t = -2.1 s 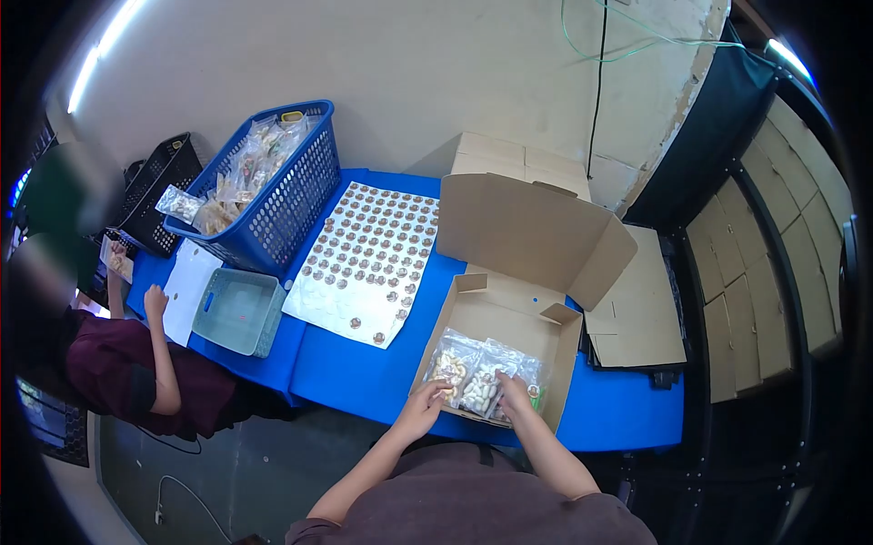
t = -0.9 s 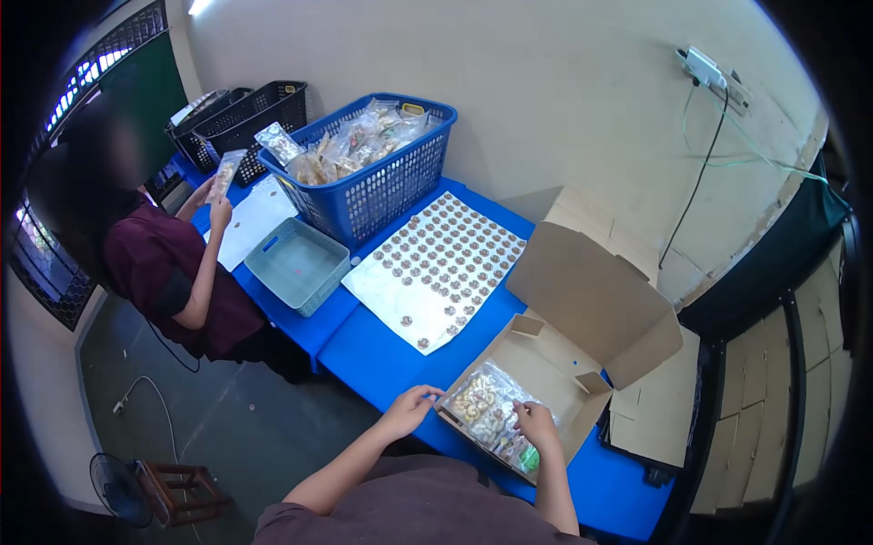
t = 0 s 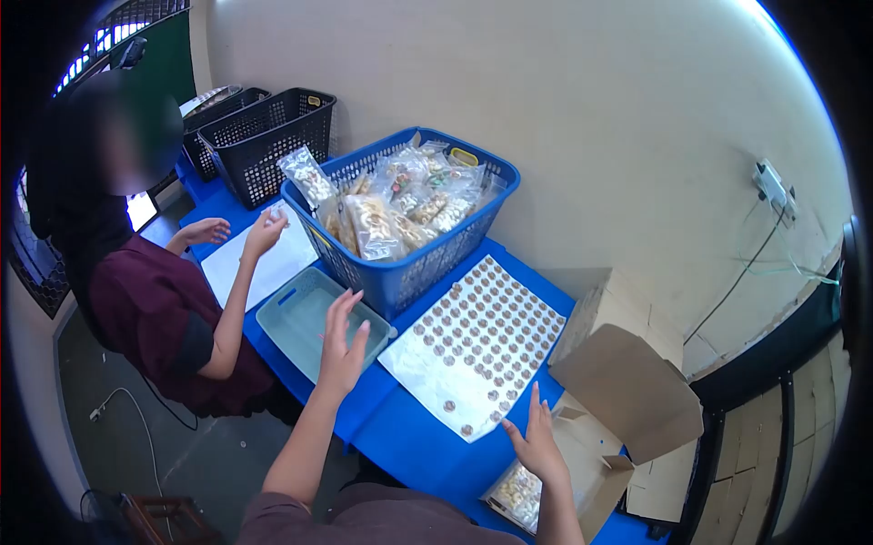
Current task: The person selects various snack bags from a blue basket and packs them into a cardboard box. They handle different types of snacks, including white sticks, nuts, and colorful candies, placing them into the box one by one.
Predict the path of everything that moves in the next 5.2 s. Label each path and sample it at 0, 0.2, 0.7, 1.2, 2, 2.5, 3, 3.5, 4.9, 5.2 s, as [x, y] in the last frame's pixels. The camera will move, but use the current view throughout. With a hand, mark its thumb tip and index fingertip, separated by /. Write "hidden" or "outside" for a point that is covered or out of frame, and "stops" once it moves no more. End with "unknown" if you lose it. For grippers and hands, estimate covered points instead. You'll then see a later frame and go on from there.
clear bag of colorful candies: hidden [438, 175] [438, 175] [438, 175] [468, 176] [456, 176] [458, 176] [432, 179] [471, 161] [445, 179]
left hand: [366, 325]/[360, 296] [351, 217]/[353, 198] [347, 203]/[346, 205] [346, 199]/[345, 203] [346, 198]/[347, 201] [348, 203]/[349, 203] [348, 198]/[349, 201] stops
right hand: [506, 425]/[539, 388] [471, 370]/[504, 331] [398, 228]/[408, 193] [391, 194]/[402, 185] [473, 185]/[477, 182] [464, 166]/[457, 165] [467, 164]/[462, 166] [433, 167]/[433, 178] [461, 161]/[455, 166] [444, 174]/[443, 179]

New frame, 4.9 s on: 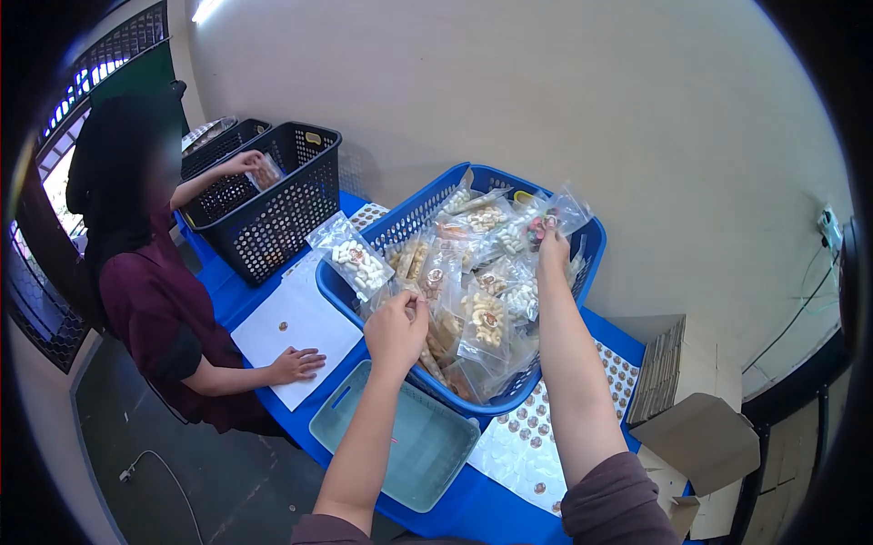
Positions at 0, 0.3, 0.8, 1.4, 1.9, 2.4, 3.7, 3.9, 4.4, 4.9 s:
clear bag of colorful candies: [557, 219] [521, 239] [529, 242] [543, 225] [557, 205] [529, 460] [666, 544] [658, 542] [633, 541] outside
left hand: [423, 301]/[419, 304] [423, 302]/[419, 306] [421, 301]/[417, 306] [421, 302]/[417, 306] [411, 302]/[406, 301] [443, 466]/[418, 429] [657, 543]/[654, 536] [659, 539]/[651, 535] [634, 543]/[627, 538] outside
right hand: [544, 219]/[535, 224] [520, 233]/[517, 238] [510, 259]/[515, 270] [528, 233]/[529, 246] [574, 206]/[550, 206] [545, 455]/[524, 464] [671, 544]/[656, 543] [661, 542]/[644, 543] [633, 541]/[621, 537] outside

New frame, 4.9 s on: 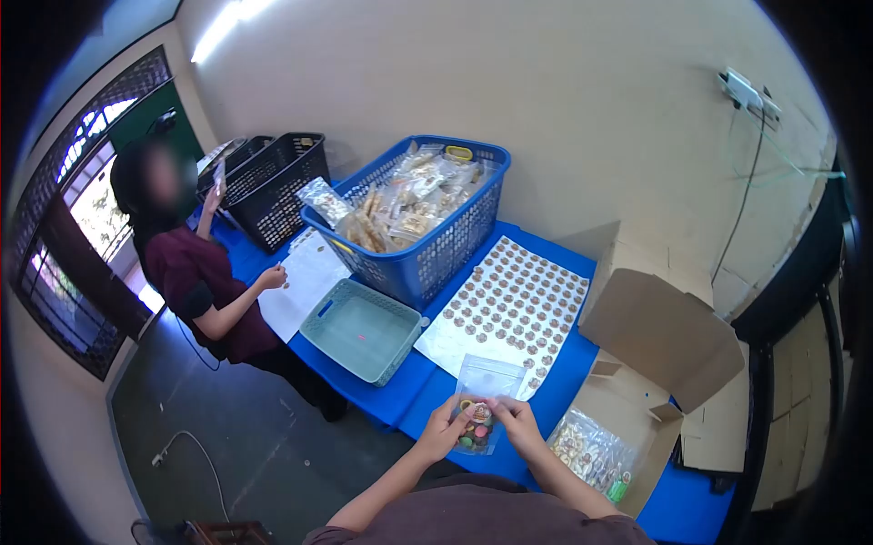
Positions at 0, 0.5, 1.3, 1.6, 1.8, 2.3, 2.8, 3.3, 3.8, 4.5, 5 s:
clear bag of colorful candies: [482, 407] [507, 408] [481, 398] [497, 412] [500, 428] [518, 391] [516, 411] [512, 416] [504, 417] [493, 403] [495, 420]
left hand: [477, 410]/[477, 401] [502, 418]/[505, 404] [468, 406]/[463, 373] [496, 421]/[502, 413] [482, 412]/[498, 412] [510, 434]/[507, 388] [512, 425]/[512, 414] [505, 427]/[514, 415] [504, 428]/[506, 413] [466, 415]/[469, 393] [501, 438]/[496, 415]
right hand: [489, 404]/[480, 407] [529, 386]/[526, 383] [506, 394]/[495, 381] [500, 408]/[513, 381] [511, 410]/[499, 404] [543, 411]/[514, 379] [514, 411]/[527, 388] [540, 399]/[526, 398] [519, 411]/[514, 404] [518, 406]/[507, 394] [497, 416]/[504, 397]

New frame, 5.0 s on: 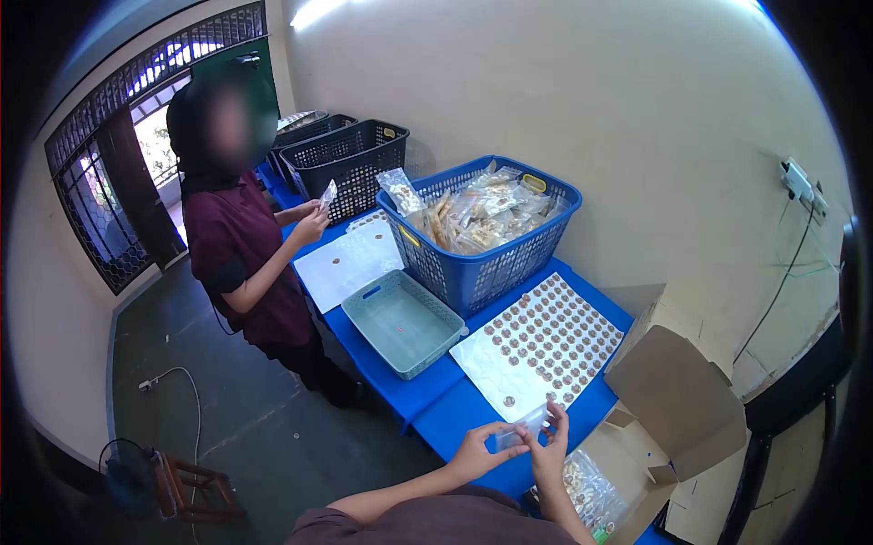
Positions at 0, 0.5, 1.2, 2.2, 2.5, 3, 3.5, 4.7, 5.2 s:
clear bag of colorful candies: [520, 432] [533, 424] [520, 442] [526, 435] [541, 433] [517, 434] [489, 428] [599, 526] [605, 522]
left hand: [520, 451]/[521, 429] [501, 418]/[508, 398] [518, 442]/[526, 428] [516, 431]/[520, 426] [514, 419]/[520, 401] [521, 443]/[523, 426] [440, 430]/[450, 409] outside/[600, 516] [586, 515]/[586, 494]
right hand: [524, 428]/[534, 412] [555, 422]/[544, 413] [553, 422]/[541, 416] [542, 439]/[532, 434] [567, 424]/[555, 414] [523, 433]/[545, 405] [508, 421]/[493, 414] [624, 502]/[614, 501] [633, 514]/[621, 498]

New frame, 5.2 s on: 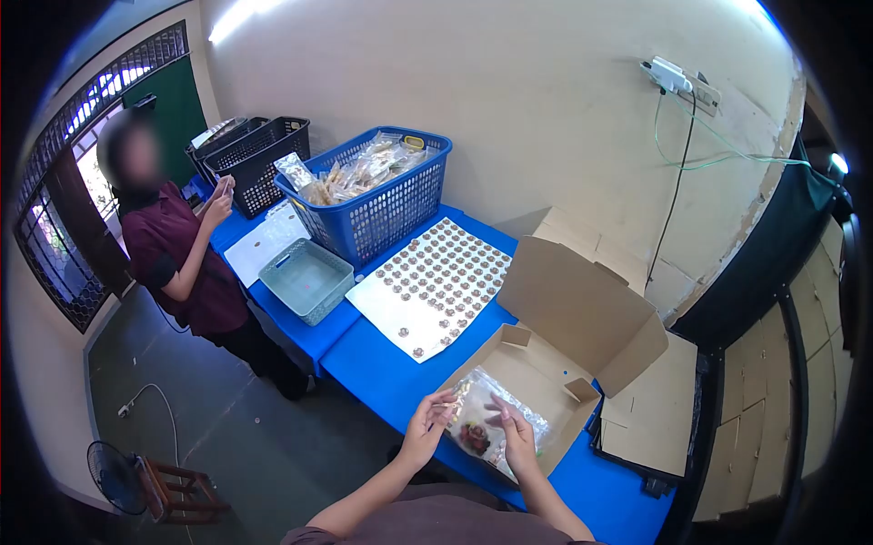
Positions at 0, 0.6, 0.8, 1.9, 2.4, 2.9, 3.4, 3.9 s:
clear bag of colorful candies: [477, 422] [470, 422] [456, 413] [411, 282] [408, 300] [409, 304] [392, 305] [418, 292]
left hand: [449, 412]/[451, 393] [470, 429]/[474, 410] [449, 403]/[462, 398] [397, 243]/[427, 251] [394, 259]/[421, 254] [394, 260]/[419, 255] [380, 259]/[409, 259] [406, 310]/[393, 280]
right hand: [505, 412]/[493, 398] [482, 415]/[486, 392] [473, 405]/[466, 396] [434, 256]/[502, 228] [432, 276]/[490, 246] [427, 275]/[487, 244] [420, 277]/[471, 248] [431, 286]/[430, 284]

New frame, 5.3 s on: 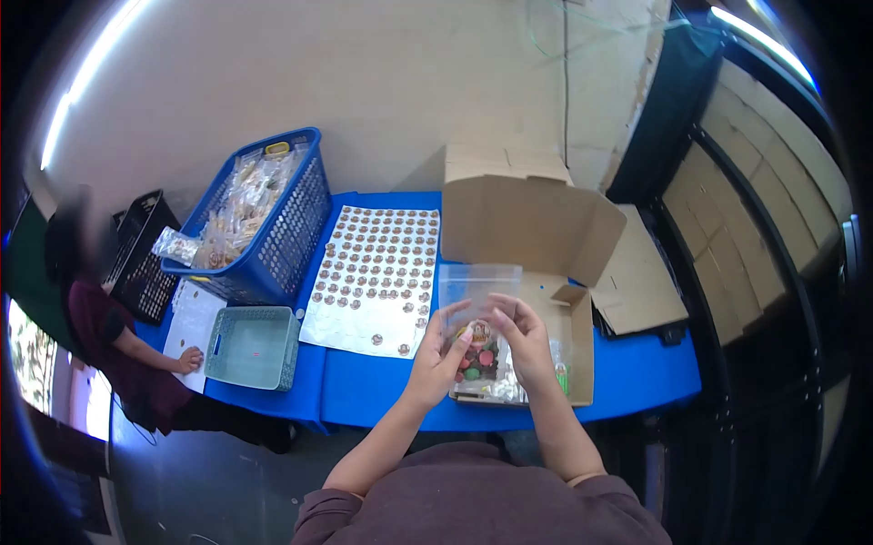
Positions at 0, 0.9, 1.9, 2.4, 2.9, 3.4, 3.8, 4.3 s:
clear bag of colorful candies: [479, 334] [340, 411] [369, 352] [413, 360] [380, 346] [451, 342] [575, 344] [549, 365]
left hand: [472, 333]/[464, 304] [328, 399]/[330, 390] [380, 365]/[364, 341] [392, 359]/[394, 339] [411, 370]/[392, 344] [424, 364]/[435, 359] [447, 367]/[458, 365] [487, 376]/[491, 371]
right hand: [495, 312]/[486, 310] [334, 387]/[345, 394] [383, 338]/[379, 323] [435, 331]/[423, 334] [420, 362]/[407, 340] [466, 336]/[462, 336] [584, 334]/[582, 333] [553, 356]/[560, 354]

